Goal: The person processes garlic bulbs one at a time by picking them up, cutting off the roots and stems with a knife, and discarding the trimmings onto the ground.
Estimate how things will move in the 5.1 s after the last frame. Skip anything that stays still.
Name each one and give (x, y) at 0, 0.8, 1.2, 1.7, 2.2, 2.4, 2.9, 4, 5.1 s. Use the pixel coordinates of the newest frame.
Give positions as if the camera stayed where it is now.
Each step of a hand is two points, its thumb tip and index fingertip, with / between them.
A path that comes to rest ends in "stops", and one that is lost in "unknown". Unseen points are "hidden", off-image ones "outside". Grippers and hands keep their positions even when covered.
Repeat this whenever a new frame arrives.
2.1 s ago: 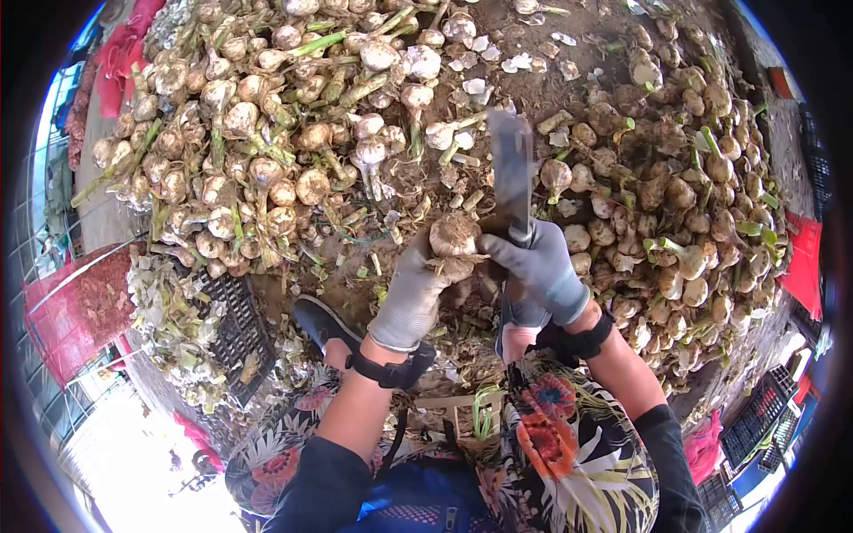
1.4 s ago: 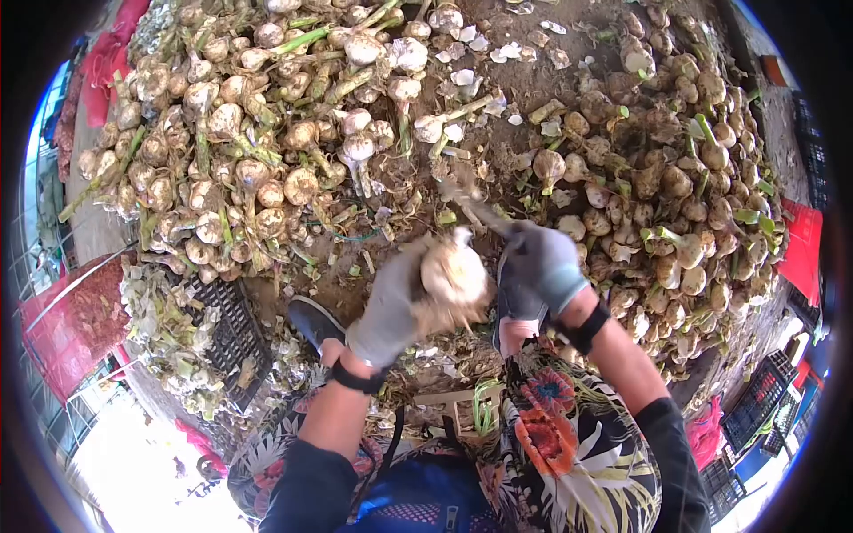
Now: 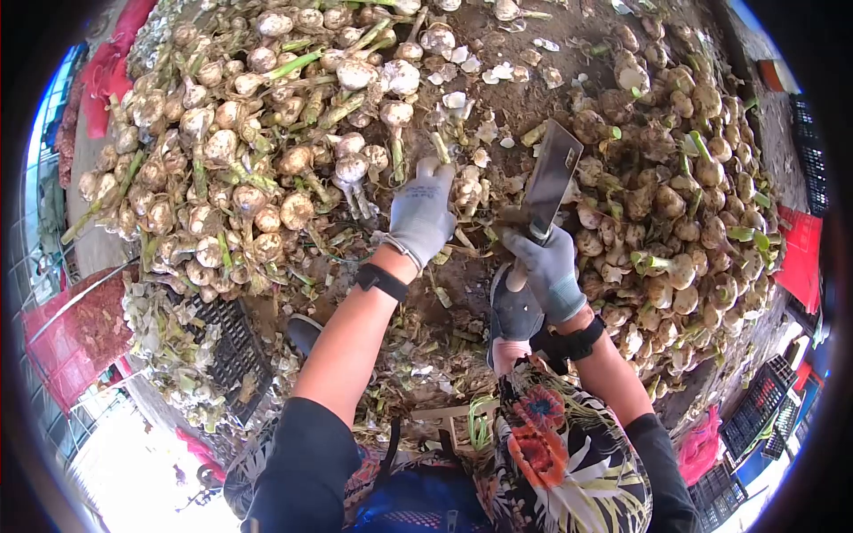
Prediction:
steel cleaver knife: (550, 180) (454, 268) (444, 276) (510, 218) (472, 246) (492, 224) (560, 151) (442, 276) (478, 243)
garlic bulb: (431, 169) (462, 247) (457, 250) (448, 283) (564, 320) hidden hidden hidden hidden
garlic bulb: (396, 112) (396, 112) (396, 112) (396, 112) (396, 112) (396, 112) (468, 189) (447, 250) (462, 317)
left hand: (439, 210)/(448, 171) (468, 280)/(457, 245) (458, 286)/(441, 240) (468, 305)/(455, 266) (551, 371)/(579, 356) (539, 225)/(521, 173) (451, 208)/(454, 181) (456, 295)/(431, 240) (470, 352)/(476, 284)
right hand: (506, 238)/(504, 219) (494, 286)/(495, 258) (493, 298)/(494, 264) (525, 263)/(529, 248) (484, 294)/(482, 286) (494, 284)/(495, 276) (510, 204)/(509, 196) (489, 282)/(486, 266) (506, 280)/(504, 262)

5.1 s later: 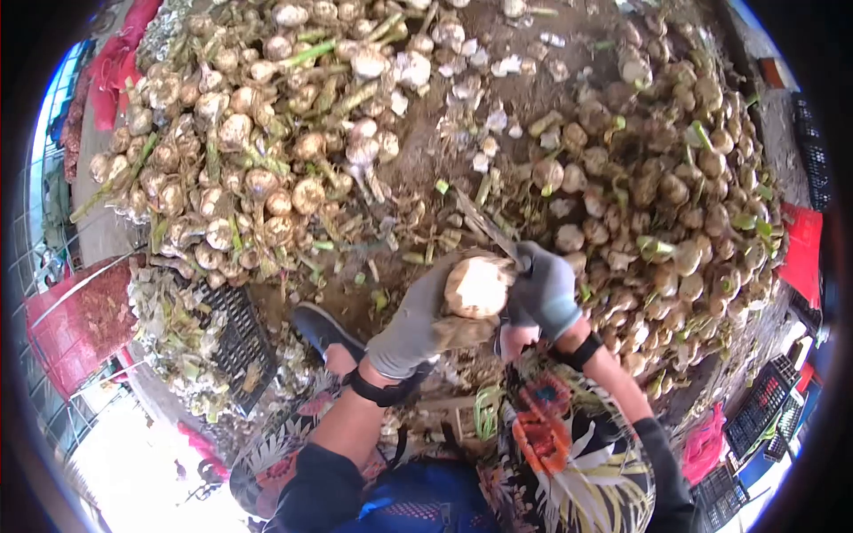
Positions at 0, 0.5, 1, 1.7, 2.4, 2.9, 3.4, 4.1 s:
steel cleaver knife: (488, 227) (502, 232) (521, 175) (466, 220) (446, 266) (450, 269) (493, 214) (532, 207)
garlic bulb: (476, 286) (419, 249) hidden hidden hidden hidden hidden hidden
garlic bulb: (363, 151) (363, 151) (341, 152) (439, 234) (449, 233) (446, 240) (451, 262) hidden
left hand: (484, 321)/(488, 261) (459, 309)/(474, 296) (370, 173)/(348, 143) (454, 263)/(436, 227) (456, 276)/(441, 232) (455, 282)/(444, 235) (462, 289)/(450, 238) (491, 164)/(474, 123)
right hand: (516, 263)/(514, 246) (516, 277)/(518, 269) (506, 236)/(504, 232) (484, 258)/(483, 229) (490, 267)/(485, 245) (498, 277)/(493, 253) (522, 258)/(524, 242) (518, 254)/(515, 249)

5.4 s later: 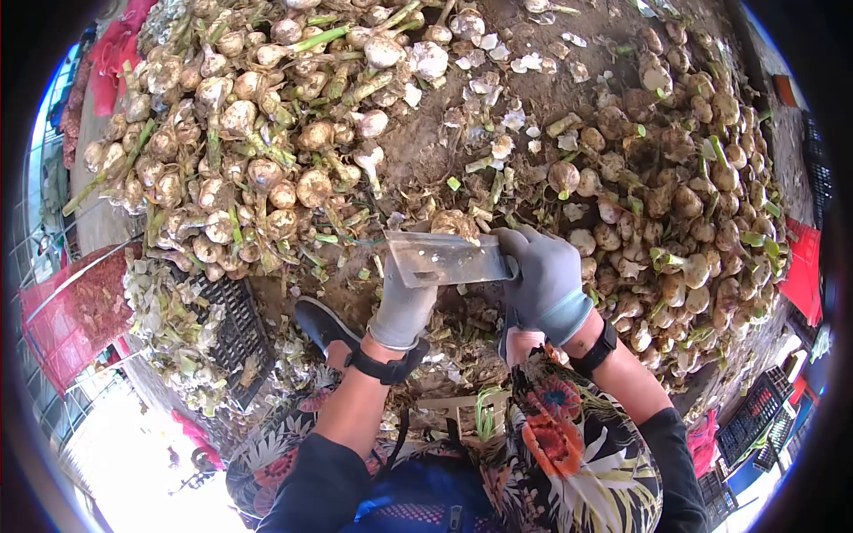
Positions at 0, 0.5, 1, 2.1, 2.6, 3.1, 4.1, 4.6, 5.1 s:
steel cleaver knife: (449, 260) (565, 188) (519, 231) (496, 186) (496, 213) (453, 257) (524, 215) (490, 226) (549, 168)
garlic bulb: (453, 228) (503, 264) (566, 353) hidden hidden hidden hidden hidden hidden
garlic bulb: (369, 156) (369, 156) (369, 156) (471, 224) (474, 233) (469, 230) (451, 264) hidden hidden
garlic bulb: (373, 123) (373, 123) (373, 123) (373, 123) (373, 123) (373, 123) (373, 123) (373, 123) (408, 128)
left hand: (441, 264)/(428, 228) (485, 256)/(490, 230) (570, 321)/(589, 280) (473, 251)/(469, 217) (484, 261)/(477, 231) (469, 267)/(458, 236) (472, 276)/(466, 246) (585, 325)/(609, 311) (411, 148)/(404, 125)
right hand: (501, 269)/(499, 244) (525, 243)/(511, 231) (514, 258)/(515, 251) (476, 244)/(479, 208) (517, 245)/(519, 226) (507, 278)/(504, 258) (523, 253)/(524, 239) (519, 261)/(515, 260) (527, 228)/(528, 224)

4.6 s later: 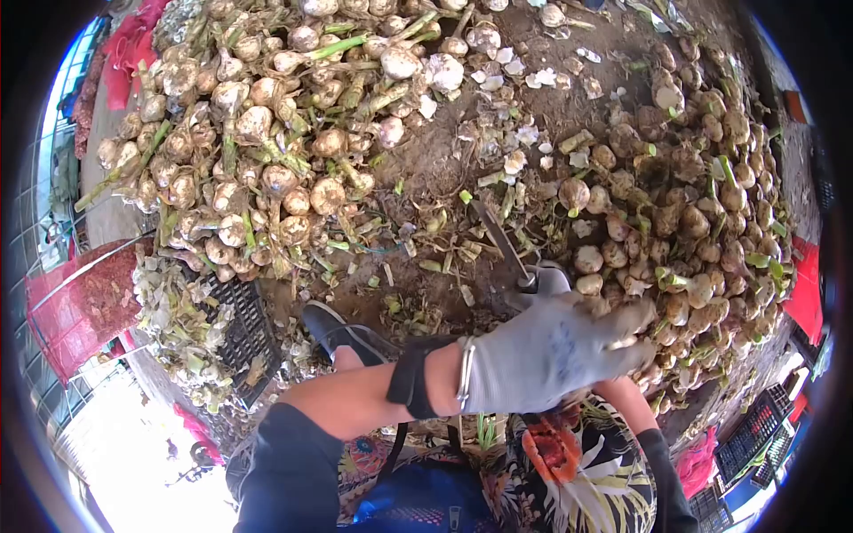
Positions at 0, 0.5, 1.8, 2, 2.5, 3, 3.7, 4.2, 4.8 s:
steel cleaver knife: (500, 240) (560, 186) (490, 241) (549, 195) (515, 260) (574, 195) (532, 199) (542, 194) (567, 171)
garlic bulb: (389, 131) (422, 142) (452, 257) (465, 265) (462, 265) hidden hidden hidden hidden
large garlic bulb: (444, 72) (444, 72) (444, 72) (444, 72) (444, 72) (444, 72) (444, 72) (464, 161) (485, 204)
left hand: (587, 344)/(611, 332) (425, 161)/(418, 137) (473, 287)/(437, 243) (491, 304)/(470, 243) (498, 332)/(522, 321) (536, 109)/(527, 67) (434, 117)/(419, 79) (441, 185)/(438, 154) (461, 210)/(469, 185)
right hand: (527, 276)/(523, 274) (536, 244)/(537, 240) (520, 264)/(527, 251) (515, 261)/(511, 245) (518, 291)/(518, 278) (540, 243)/(538, 237) (500, 243)/(502, 240) (513, 237)/(514, 236) (528, 210)/(527, 202)

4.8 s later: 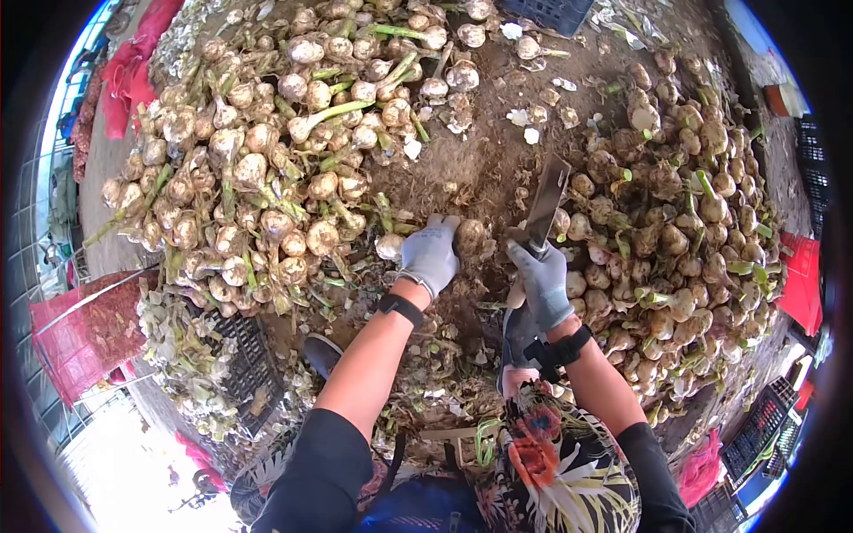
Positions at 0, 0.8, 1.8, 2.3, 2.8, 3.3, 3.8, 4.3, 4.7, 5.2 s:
steel cleaver knife: (545, 204) (454, 294) (486, 249) (496, 262) (493, 296) (531, 248) (532, 222) (453, 305) (450, 325) (511, 270)
large garlic bulb: (471, 239) (466, 264) (467, 328) (463, 314) (421, 298) hidden hidden hidden hidden hidden
garlic bulb: (391, 247) (391, 247) (391, 247) (391, 247) (391, 247) (400, 256) (463, 279) (461, 280) (455, 293) (462, 313)
left hand: (448, 247)/(454, 223) (467, 309)/(441, 251) (470, 370)/(481, 296) (465, 346)/(459, 289) (440, 349)/(451, 343) (401, 285)/(423, 251) (483, 304)/(467, 256) (453, 337)/(449, 289) (459, 334)/(455, 281) (474, 329)/(477, 301)
right hand: (509, 244)/(508, 236) (508, 309)/(503, 287) (523, 292)/(524, 275) (524, 299)/(525, 284) (518, 325)/(517, 317) (516, 303)/(515, 297) (495, 279)/(487, 271) (499, 315)/(499, 300) (505, 319)/(500, 305) (511, 305)/(512, 290)

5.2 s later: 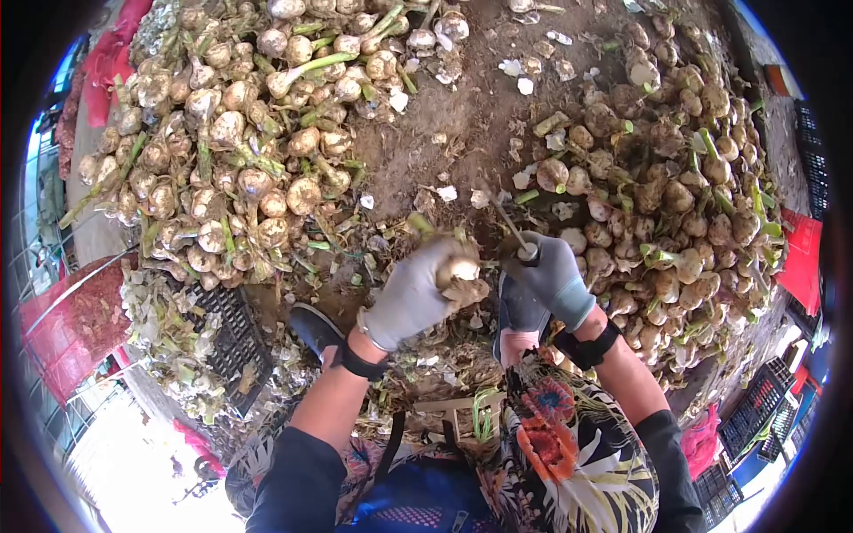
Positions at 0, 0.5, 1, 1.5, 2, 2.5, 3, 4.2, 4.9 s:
steel cleaver knife: (508, 223) (510, 215) (551, 180) (547, 124) (437, 226) (436, 240) (464, 204) (613, 135) (541, 161)
garlic bulb: (456, 268) (656, 289) hidden hidden hidden hidden hidden hidden hidden
garlic bulb: (452, 25) (452, 25) (456, 24) (474, 175) (449, 200) (446, 210) (429, 227) hidden hidden
small garlic bulb: (421, 40) (421, 40) (421, 40) (421, 40) (421, 40) (421, 40) (421, 40) (477, 188) (474, 232)
left hand: (470, 285)/(471, 253) (606, 335)/(657, 306) (445, 34)/outside (487, 198)/(462, 152) (447, 245)/(424, 193) (456, 261)/(422, 197) (444, 276)/(457, 262) (471, 210)/(487, 177) (467, 254)/(471, 212)
right hand: (509, 260)/(509, 245) (513, 261)/(515, 258) (536, 229)/(535, 225) (499, 176)/(494, 167) (501, 235)/(494, 210) (497, 250)/(492, 229) (491, 245)/(489, 229) (566, 188)/(562, 179) (497, 231)/(493, 212)

